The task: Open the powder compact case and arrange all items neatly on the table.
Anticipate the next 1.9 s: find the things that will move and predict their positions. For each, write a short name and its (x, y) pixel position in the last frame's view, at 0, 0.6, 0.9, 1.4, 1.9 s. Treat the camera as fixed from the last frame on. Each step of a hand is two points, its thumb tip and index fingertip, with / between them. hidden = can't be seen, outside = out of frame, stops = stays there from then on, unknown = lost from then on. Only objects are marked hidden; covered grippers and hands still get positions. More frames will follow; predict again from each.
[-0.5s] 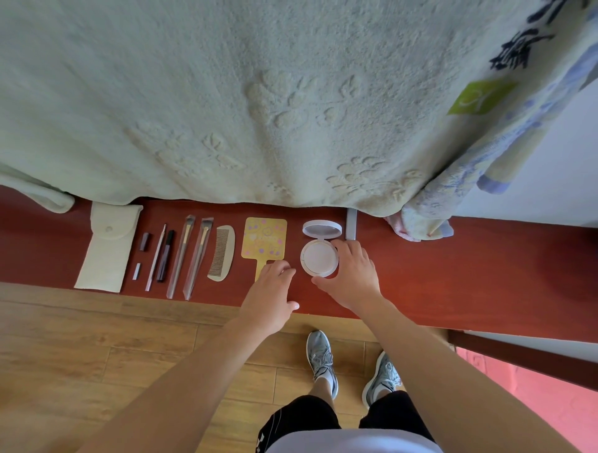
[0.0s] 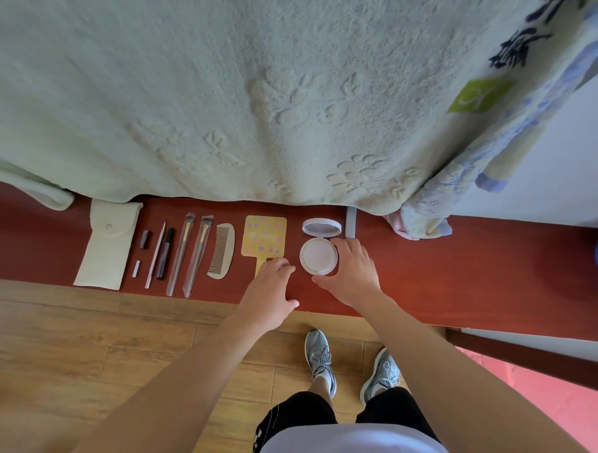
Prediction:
left hand: (301, 296)/(295, 260) (301, 296)/(295, 261) (302, 296)/(295, 260) (301, 295)/(295, 260) (305, 283)/(295, 255)

